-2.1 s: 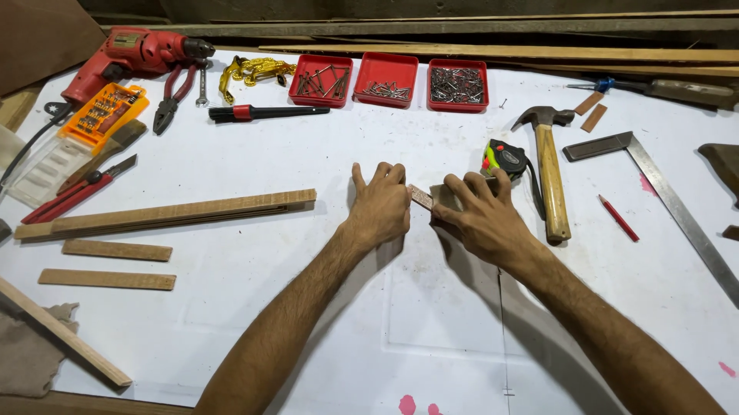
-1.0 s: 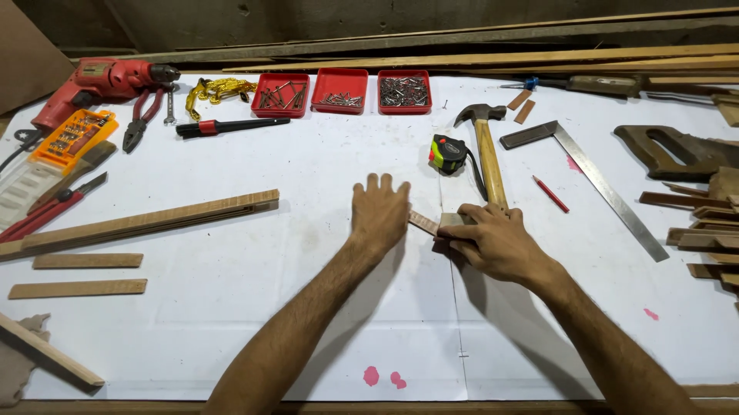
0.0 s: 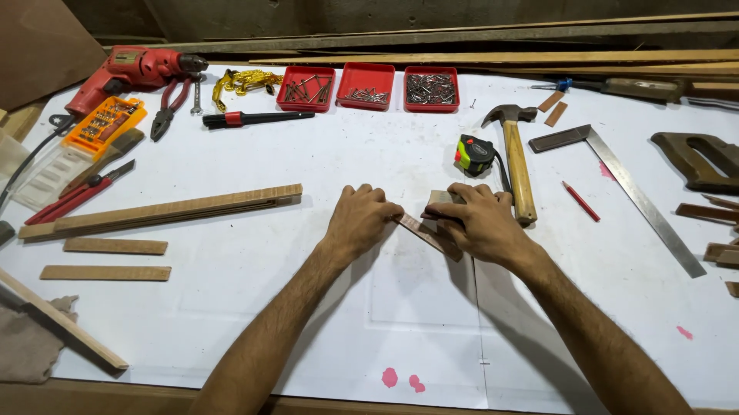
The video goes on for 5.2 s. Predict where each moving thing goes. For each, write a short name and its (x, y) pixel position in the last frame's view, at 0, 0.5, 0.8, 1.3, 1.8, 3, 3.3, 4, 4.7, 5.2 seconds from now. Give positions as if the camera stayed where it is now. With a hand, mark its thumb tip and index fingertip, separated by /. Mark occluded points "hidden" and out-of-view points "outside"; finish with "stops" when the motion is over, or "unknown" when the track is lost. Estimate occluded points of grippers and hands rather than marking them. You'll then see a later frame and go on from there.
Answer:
short reddish wooden strip: (413, 226) (416, 199) (414, 205) (423, 219) (421, 220) (411, 214) (411, 214) (401, 203) (346, 200) (248, 224)
folded sandpaper: (446, 207) (449, 192) (431, 175) (412, 145) (411, 152) (411, 159) (409, 155) (438, 178) (456, 189) (456, 189)
left hand: (397, 220)/(398, 215) (420, 205)/(400, 188) (412, 208)/(389, 164) (413, 214)/(381, 156) (412, 215)/(382, 151) (408, 214)/(379, 159) (410, 216)/(382, 165) (414, 211)/(393, 208) (327, 225)/(314, 211) (197, 243)/(193, 227)
right hand: (443, 226)/(431, 213) (442, 208)/(434, 196) (421, 189)/(414, 177) (400, 159)/(395, 149) (403, 167)/(393, 155) (401, 173)/(393, 163) (394, 167)/(391, 157) (425, 193)/(439, 176) (366, 208)/(357, 198) (241, 240)/(247, 233)

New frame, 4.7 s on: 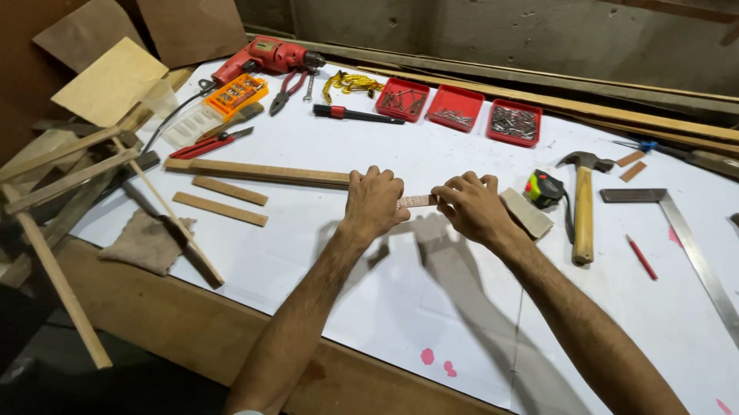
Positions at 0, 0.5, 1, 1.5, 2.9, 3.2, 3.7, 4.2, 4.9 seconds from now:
short reddish wooden strip: (413, 202) (318, 201) (270, 184) (262, 190) (241, 194) stops
left hand: (404, 215)/(396, 200) (295, 202)/(295, 189) (265, 193)/(264, 170) (263, 197)/(259, 178) (436, 217)/(441, 204) (492, 230)/(502, 215) (610, 260)/(625, 254) outside outside
right hand: (440, 209)/(435, 198) (329, 209)/(335, 204) (281, 185)/(288, 181) (272, 189)/(271, 179) (458, 208)/(461, 191) (519, 223)/(524, 206) (649, 269)/(659, 252) outside outside

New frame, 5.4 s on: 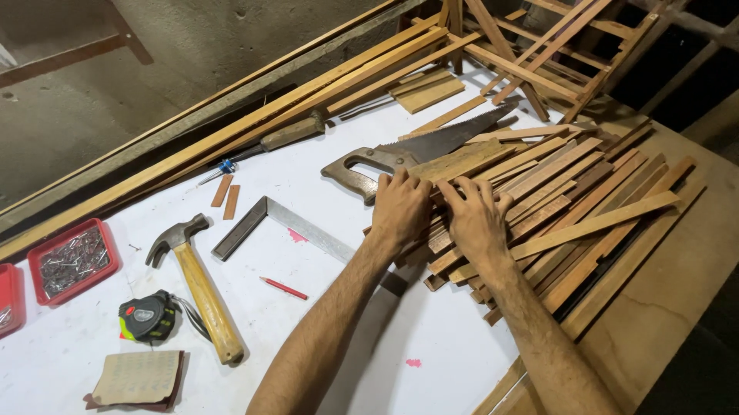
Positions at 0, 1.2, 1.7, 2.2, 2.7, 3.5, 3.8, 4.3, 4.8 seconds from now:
short light-brown wooden strip: (471, 169) outside outside outside outside outside outside outside outside
folded sandpaper: (136, 380) (136, 380) (136, 380) (131, 382) (91, 409) (80, 396) (91, 410) (92, 408) (74, 407)
left hand: (427, 204)/(422, 190) (85, 388)/(90, 373) outside outside outside outside outside outside outside
right hand: (458, 205)/(442, 184) outside/(112, 405) outside outside/(114, 384) outside outside outside outside outside

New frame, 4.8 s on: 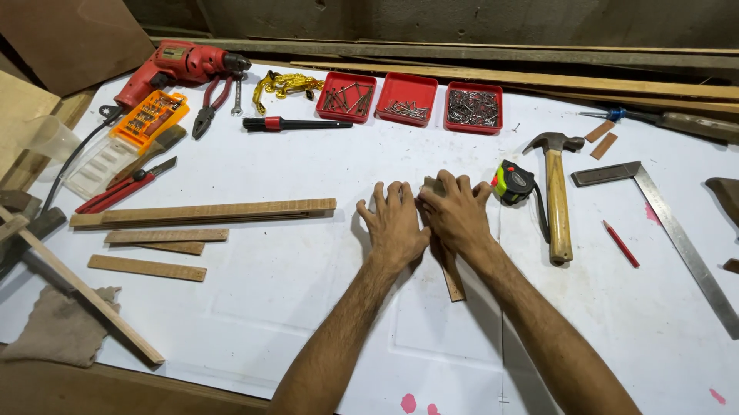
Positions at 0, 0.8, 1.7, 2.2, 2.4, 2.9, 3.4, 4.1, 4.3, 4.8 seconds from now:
folded sandpaper: (439, 193) (443, 200) (443, 182) (437, 181) (440, 190) (441, 190) (442, 187) (446, 194) (443, 186) (447, 217)
left hand: (427, 236)/(404, 187) (429, 235)/(407, 189) (431, 234)/(409, 188) (424, 233)/(408, 185) (424, 234)/(407, 185) (429, 233)/(409, 185) (431, 234)/(410, 185) (439, 242)/(420, 194) (437, 246)/(409, 186) (433, 247)/(407, 193)
right hand: (423, 209)/(422, 196) (429, 213)/(425, 204) (430, 197)/(427, 186) (426, 195)/(420, 183) (432, 206)/(423, 192) (428, 204)/(423, 193) (428, 199)/(423, 188) (435, 208)/(429, 197) (427, 199)/(424, 191) (436, 239)/(432, 227)

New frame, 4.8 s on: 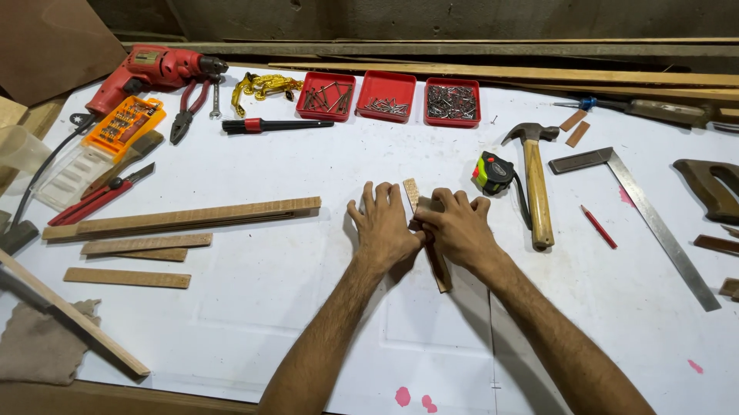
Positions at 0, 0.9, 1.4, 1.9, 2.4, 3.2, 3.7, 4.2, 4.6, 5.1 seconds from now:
short light-brown wooden strip: (427, 235) (429, 242) (427, 240) (431, 248) (423, 214) (412, 218) (419, 218) (416, 220) (429, 214) (433, 213)
folded sandpaper: (433, 212) (426, 190) (430, 203) (476, 234) (472, 213) (450, 210) (456, 210) (439, 209) (485, 201) (471, 207)
left hand: (421, 242)/(393, 190) (415, 243)/(390, 190) (425, 242)/(387, 190) (413, 217)/(424, 213) (401, 223)/(400, 219) (400, 226)/(399, 221) (396, 225)/(403, 222) (398, 226)/(408, 222) (407, 220)/(403, 229) (412, 213)/(411, 219)
right hand: (423, 233)/(418, 222) (408, 200)/(408, 190) (421, 220)/(414, 206) (466, 247)/(461, 235) (465, 232)/(456, 221) (449, 229)/(440, 220) (456, 231)/(445, 219) (433, 229)/(426, 217) (478, 213)/(471, 211) (464, 224)/(457, 212)

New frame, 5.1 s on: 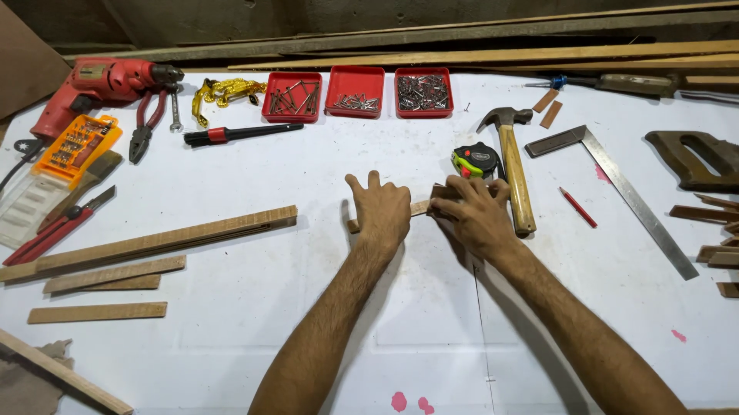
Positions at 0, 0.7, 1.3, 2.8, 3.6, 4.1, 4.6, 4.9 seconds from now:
short light-brown wooden strip: (411, 210) (413, 206) (413, 207) (412, 208) (407, 221) (401, 213) (400, 216) (386, 205)
folded sandpaper: (449, 199) (479, 193) (464, 198) (465, 188) (479, 185) (479, 185) (478, 190) (466, 196)
left hand: (390, 212)/(390, 218) (401, 204)/(400, 214) (401, 209)/(401, 214) (401, 215)/(402, 219) (401, 221)/(404, 211) (392, 216)/(397, 217) (392, 221)/(395, 219) (388, 211)/(383, 199)
right hand: (444, 218)/(436, 206) (463, 200)/(464, 192) (447, 207)/(449, 198) (450, 197)/(452, 189) (466, 201)/(466, 186) (467, 203)/(467, 187) (465, 205)/(466, 191) (451, 213)/(467, 203)

